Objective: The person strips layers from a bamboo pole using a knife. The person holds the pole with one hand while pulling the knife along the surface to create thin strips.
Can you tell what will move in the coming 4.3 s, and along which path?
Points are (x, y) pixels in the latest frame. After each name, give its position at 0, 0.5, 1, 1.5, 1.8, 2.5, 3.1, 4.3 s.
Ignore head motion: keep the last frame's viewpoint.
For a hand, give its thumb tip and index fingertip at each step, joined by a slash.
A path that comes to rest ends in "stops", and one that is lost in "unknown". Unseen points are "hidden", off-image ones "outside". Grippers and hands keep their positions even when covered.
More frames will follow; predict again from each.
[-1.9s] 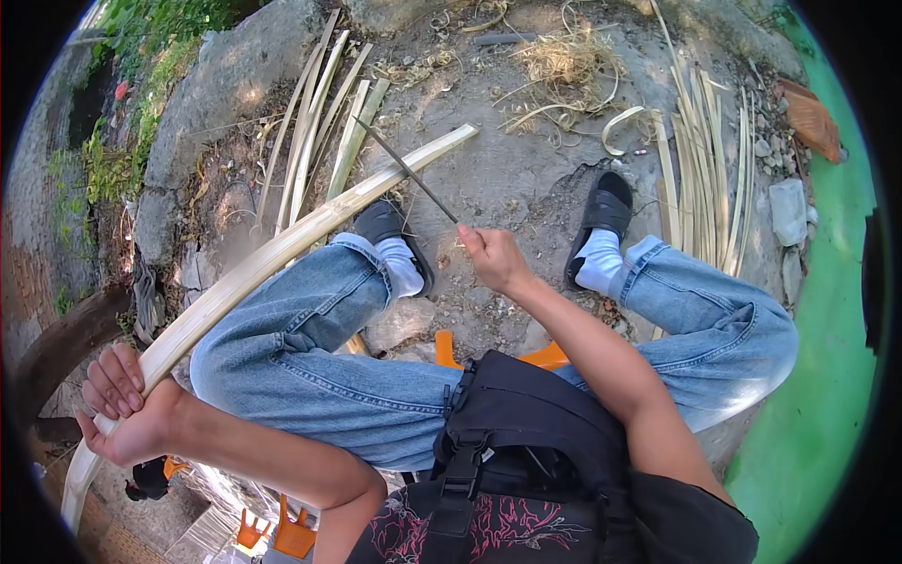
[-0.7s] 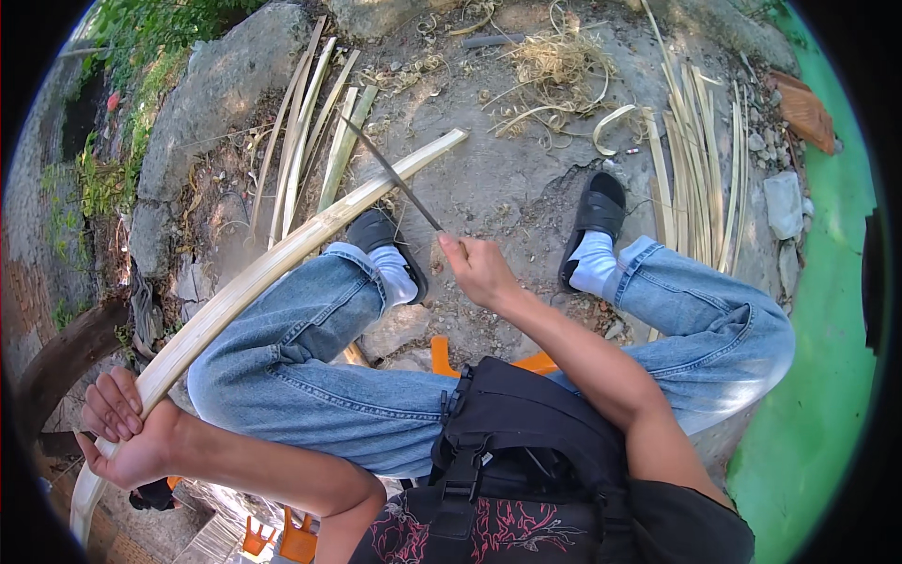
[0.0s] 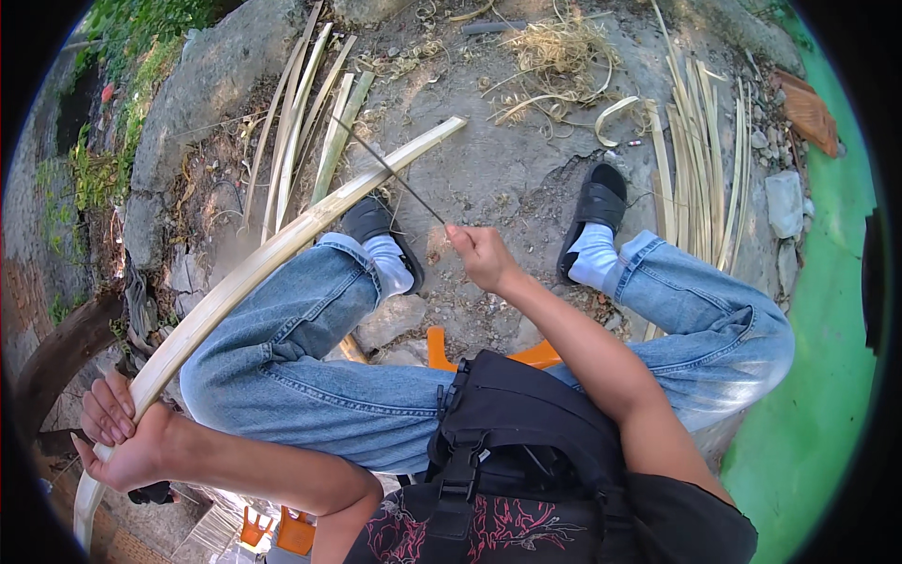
long-bladed knife: (397, 178) (464, 165) (465, 164) (431, 171) (470, 166) (384, 159) (425, 161) (438, 155)
right hand: (450, 224)/(468, 252) (488, 204)/(499, 237) (490, 201)/(504, 231) (463, 208)/(478, 243) (484, 212)/(494, 241) (443, 207)/(461, 239) (462, 203)/(478, 228) (476, 188)/(496, 216)

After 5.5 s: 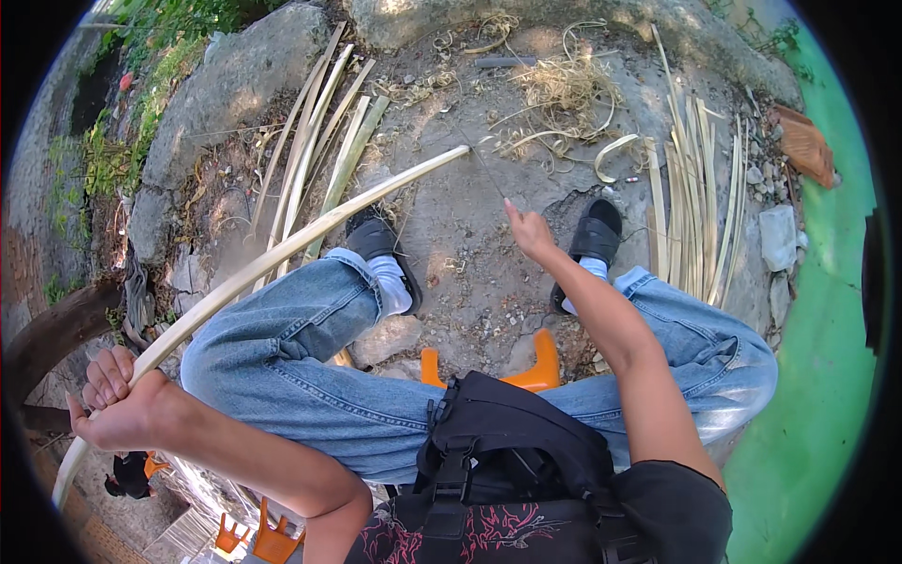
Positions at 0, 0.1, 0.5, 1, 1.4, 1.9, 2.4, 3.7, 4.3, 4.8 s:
long bamboo strip: (241, 281) (241, 282) (244, 277) (244, 278) (249, 276) (249, 279) (246, 281) (234, 281) (231, 288) (175, 341)
long-bladed knife: (486, 169) (471, 167) (488, 168) (446, 179) (475, 173) (477, 174) (438, 186) (445, 168) (482, 167) (480, 168)
right hand: (508, 199)/(521, 229) (497, 203)/(512, 232) (506, 196)/(520, 226) (482, 205)/(508, 234) (497, 192)/(519, 224) (501, 201)/(523, 238) (478, 215)/(495, 245) (473, 211)/(484, 238) (500, 193)/(516, 221) (500, 197)/(530, 218)

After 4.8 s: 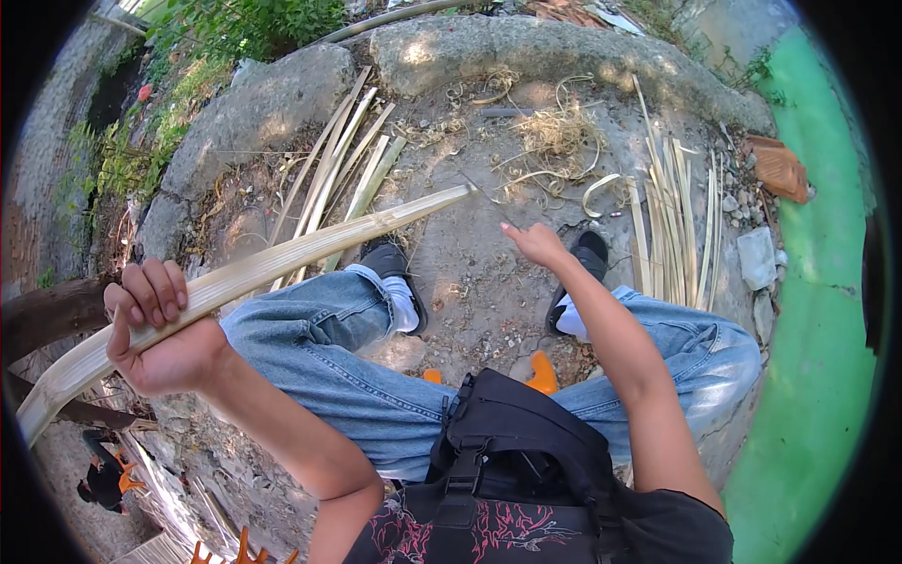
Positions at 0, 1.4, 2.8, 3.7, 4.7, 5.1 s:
long bamboo strip: (233, 281) (235, 292) (244, 287) (265, 299) (272, 300) (276, 295)
long-bladed knife: (486, 199) (411, 242) (382, 240) (403, 231) (414, 222) (421, 219)
left hand: (114, 310)/(135, 322) (114, 324)/(146, 334) (128, 295)/(155, 330) (136, 319)/(165, 360) stops
right hand: (504, 224)/(529, 245) (445, 282)/(461, 319) (432, 292)/(455, 324) (452, 284)/(469, 319) (457, 275)/(466, 314) (462, 267)/(477, 305)

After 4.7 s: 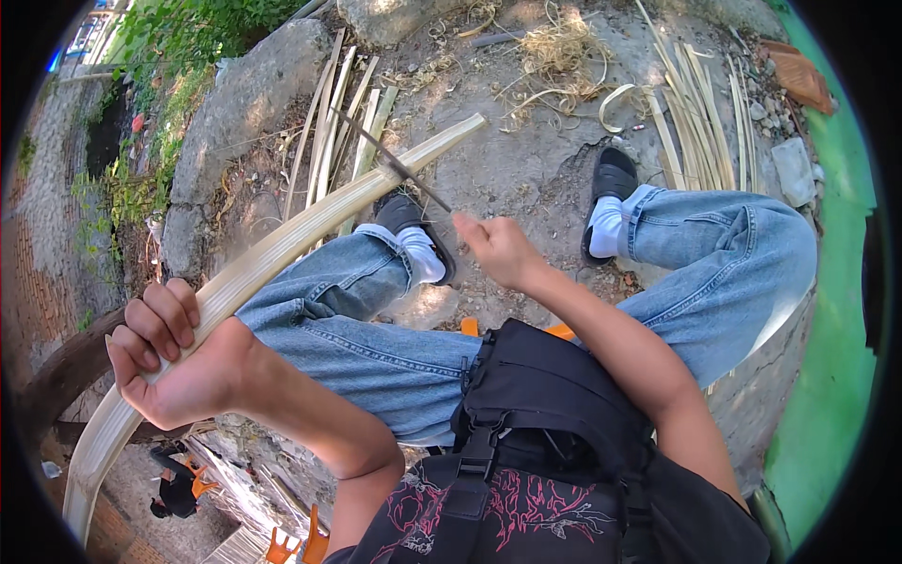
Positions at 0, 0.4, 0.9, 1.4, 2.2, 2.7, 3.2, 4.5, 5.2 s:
long-bladed knife: (402, 168) (411, 163) (407, 164) (384, 175) (400, 171) (389, 171) (453, 159) (420, 164) (415, 165)
right hand: (457, 215)/(480, 256) (464, 206)/(491, 245) (456, 208)/(485, 247) (441, 215)/(474, 251) (455, 211)/(484, 244) (459, 208)/(487, 242) (482, 198)/(507, 236) (473, 204)/(500, 240) (472, 205)/(493, 242)

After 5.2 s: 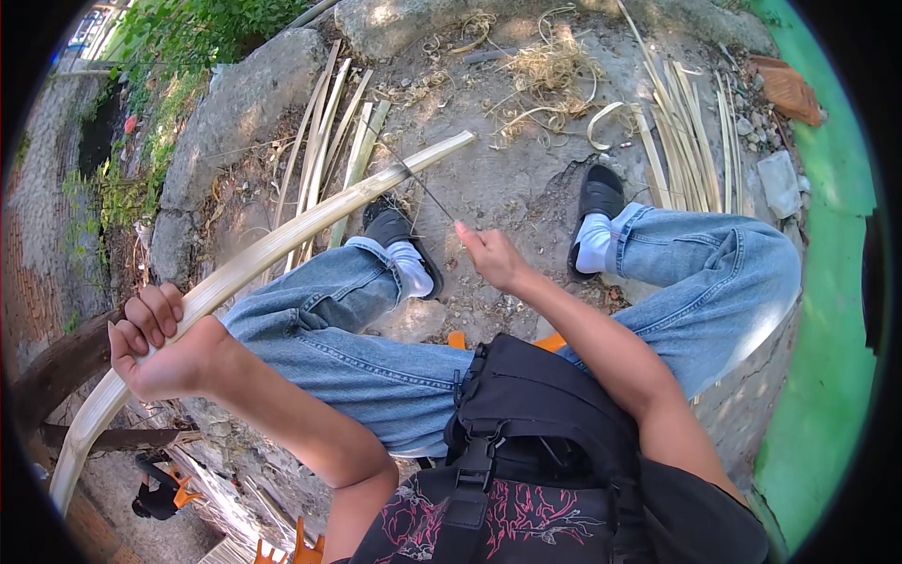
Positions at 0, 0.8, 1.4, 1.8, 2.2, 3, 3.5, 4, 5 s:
long bamboo strip: (230, 276) (87, 317) (77, 200) (71, 132) (109, 123) (103, 308) (160, 304) (232, 253) (246, 244)
long-bladed knife: (413, 176) (493, 175) (493, 80) (514, 86) (486, 60) (434, 173) (429, 186) (458, 175) (445, 171)
left hand: (118, 316)/(141, 348) (79, 340)/(111, 266) (121, 175)/(134, 132) (195, 124)/(132, 91) (204, 102)/(208, 78) (150, 195)/(152, 210) (121, 266)/(194, 279) (129, 287)/(202, 297) (115, 272)/(183, 295)
right hand: (469, 218)/(488, 255) (553, 231)/(588, 225) (556, 169)/(607, 191) (563, 171)/(614, 198) (567, 171)/(615, 200) (513, 205)/(520, 259) (489, 226)/(521, 269) (493, 222)/(519, 268) (474, 223)/(491, 256)

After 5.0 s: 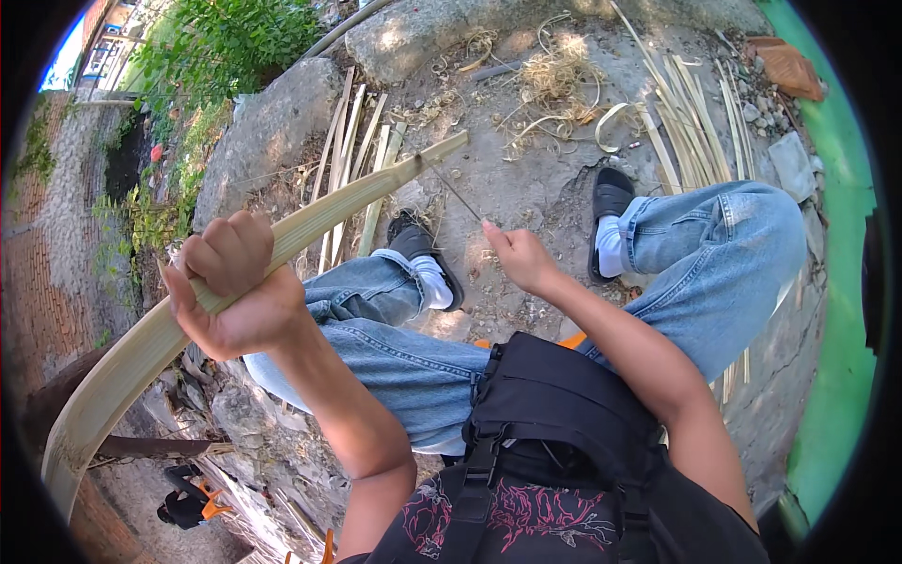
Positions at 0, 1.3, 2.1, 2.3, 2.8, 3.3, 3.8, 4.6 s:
long-bladed knife: (448, 186) (469, 175) (395, 209) (390, 206) (378, 217) (427, 193) (380, 226) (438, 194)
left hand: (161, 267)/(217, 290) (168, 259)/(211, 281) (172, 273)/(210, 292) (173, 276)/(214, 297) (168, 274)/(211, 293) (172, 278)/(213, 295) stops
right hand: (478, 232)/(498, 262) (494, 207)/(517, 246) (451, 253)/(478, 285) (451, 257)/(475, 282) (446, 251)/(474, 286) (467, 231)/(493, 268) (450, 259)/(484, 296) (471, 229)/(500, 268)

